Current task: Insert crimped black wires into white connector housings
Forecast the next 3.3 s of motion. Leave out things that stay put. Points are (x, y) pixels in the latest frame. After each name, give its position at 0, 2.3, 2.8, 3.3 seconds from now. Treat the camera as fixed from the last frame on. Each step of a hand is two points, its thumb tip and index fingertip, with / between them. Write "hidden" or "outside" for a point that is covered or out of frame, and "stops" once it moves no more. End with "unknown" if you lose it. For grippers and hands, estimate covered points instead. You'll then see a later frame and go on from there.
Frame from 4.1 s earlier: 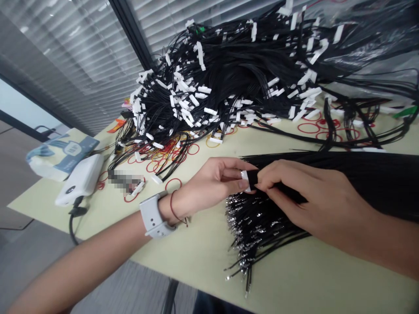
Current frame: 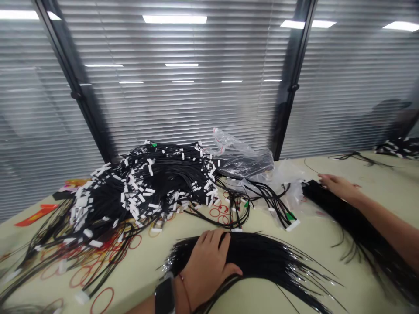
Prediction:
black cable bunch with green tag and white connectors: (236, 205) (236, 205) (236, 205) (226, 204)
left hand: (243, 268)/(232, 235) (196, 293)/(203, 255) (198, 307)/(201, 249) (200, 313)/(197, 248)
right hand: (317, 168)/(319, 172) (334, 200)/(343, 197) (219, 225)/(218, 219) (222, 210)/(224, 211)

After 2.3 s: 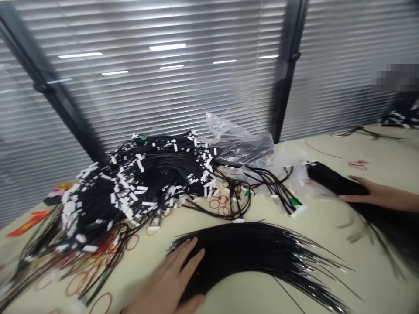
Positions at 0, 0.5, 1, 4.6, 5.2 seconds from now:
black cable bunch with green tag and white connectors: (234, 194) (234, 194) (226, 195) (308, 14) (255, 173)
left hand: (199, 293)/(204, 251) (201, 307)/(202, 245) outside/(197, 246) (140, 184)/(153, 166) (165, 162)/(179, 161)
right hand: (341, 180)/(350, 177) (219, 219)/(218, 212) (221, 202)/(224, 204) (341, 22)/(304, 44) (279, 184)/(268, 175)

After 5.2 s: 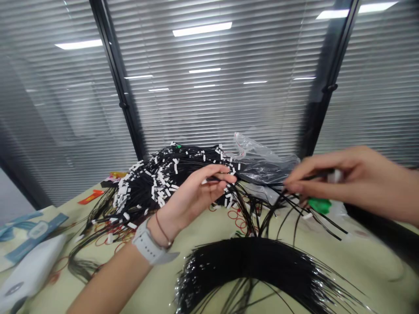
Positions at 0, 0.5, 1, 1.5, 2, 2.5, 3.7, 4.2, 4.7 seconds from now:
black cable bunch with green tag and white connectors: (278, 188) (259, 147) (256, 147) (274, 184) (267, 185) stops
black wire harness with white connector: hidden hidden hidden hidden (306, 184) (238, 204) (223, 219) (229, 230) (227, 230)
left hand: (216, 166)/(224, 167) (263, 116)/(269, 116) (237, 100)/(248, 101) (214, 219)/(215, 212) (206, 295)/(210, 242) (206, 212)/(206, 207) (186, 237)/(187, 233) (198, 246)/(201, 245) (198, 251)/(198, 248)
right hand: (296, 192)/(289, 188) (262, 135)/(264, 120) (253, 175)/(244, 166) (281, 172)/(285, 169) (285, 160)/(291, 167) (240, 202)/(248, 209) (207, 244)/(211, 251) stops

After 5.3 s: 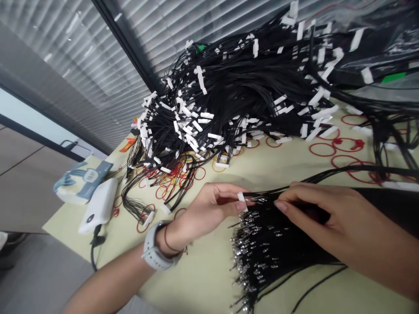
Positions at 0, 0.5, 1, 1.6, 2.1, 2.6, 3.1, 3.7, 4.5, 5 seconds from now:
single crimped black wire: (274, 203) (274, 206) (273, 205) (270, 206) (271, 205) (272, 204) (271, 207) (270, 208) (272, 207) (272, 216)
left hand: (252, 204)/(253, 198) (254, 206)/(255, 200) (256, 209)/(256, 201) (257, 210)/(260, 203) (258, 210)/(261, 203) (259, 210)/(261, 202) (258, 210)/(261, 202) (259, 211)/(261, 204) (265, 213)/(266, 204) (265, 216)/(266, 207)
right hand: (276, 204)/(278, 212) (277, 206)/(279, 218) (279, 205)/(278, 215) (277, 204)/(274, 213) (276, 205)/(275, 214) (276, 204)/(276, 213) (277, 207)/(275, 214) (277, 209)/(273, 215) (281, 207)/(281, 214) (276, 215)/(274, 212)

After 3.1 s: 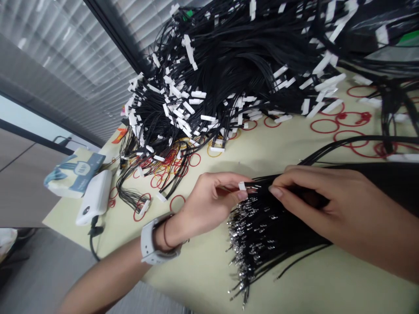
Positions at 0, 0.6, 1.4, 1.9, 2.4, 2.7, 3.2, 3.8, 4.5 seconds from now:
black wire harness with white connector: (312, 157) (311, 158) (317, 155) (313, 159) (312, 156) (321, 144) (325, 156) (332, 160) (333, 164)
single crimped black wire: (267, 188) (266, 190) (268, 188) (268, 197) (270, 199) (279, 182) (278, 189) (274, 192) (273, 195)
left hand: (254, 192)/(257, 185) (255, 193)/(256, 186) (261, 194)/(262, 186) (261, 197)/(262, 188) (258, 201)/(264, 191) (265, 196)/(266, 187) (263, 194)/(266, 184) (261, 194)/(267, 181) (268, 200)/(275, 186)
right hand: (274, 188)/(271, 195) (274, 190)/(269, 196) (278, 187)/(277, 195) (272, 195)/(270, 193) (279, 197)/(272, 201) (295, 183)/(285, 185) (293, 187)/(267, 184) (289, 185)/(281, 185) (291, 190)/(275, 190)

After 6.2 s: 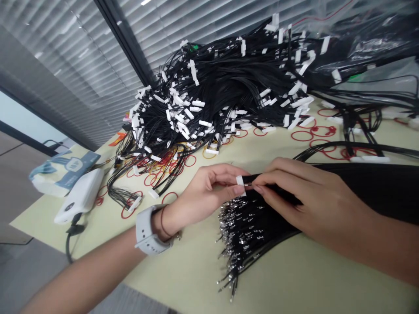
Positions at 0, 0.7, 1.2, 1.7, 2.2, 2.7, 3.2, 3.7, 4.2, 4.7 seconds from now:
black wire harness with white connector: (305, 154) (303, 154) (308, 154) (307, 154) (302, 153) (300, 151) (294, 149) (289, 147) (288, 148) (291, 153)
single crimped black wire: (253, 185) (253, 186) (254, 192) (257, 203) hidden hidden hidden hidden hidden hidden
single crimped black wire: hidden hidden hidden hidden hidden (263, 196) (257, 181) (261, 173) (261, 175) (259, 177)
left hand: (252, 188)/(252, 181) (252, 190)/(251, 183) (253, 193)/(253, 186) (260, 205)/(259, 196) (244, 180)/(247, 171) (242, 180)/(243, 171) (237, 176)/(239, 169) (236, 171)/(237, 164) (235, 173)/(236, 166) (238, 176)/(240, 171)
right hand: (262, 186)/(256, 186) (259, 184)/(256, 184) (262, 186)/(257, 186) (270, 192)/(257, 203) (261, 208)/(260, 215) (273, 187)/(265, 197) (265, 179)/(264, 186) (268, 171)/(269, 176) (267, 172)/(268, 178) (265, 177)/(265, 183)

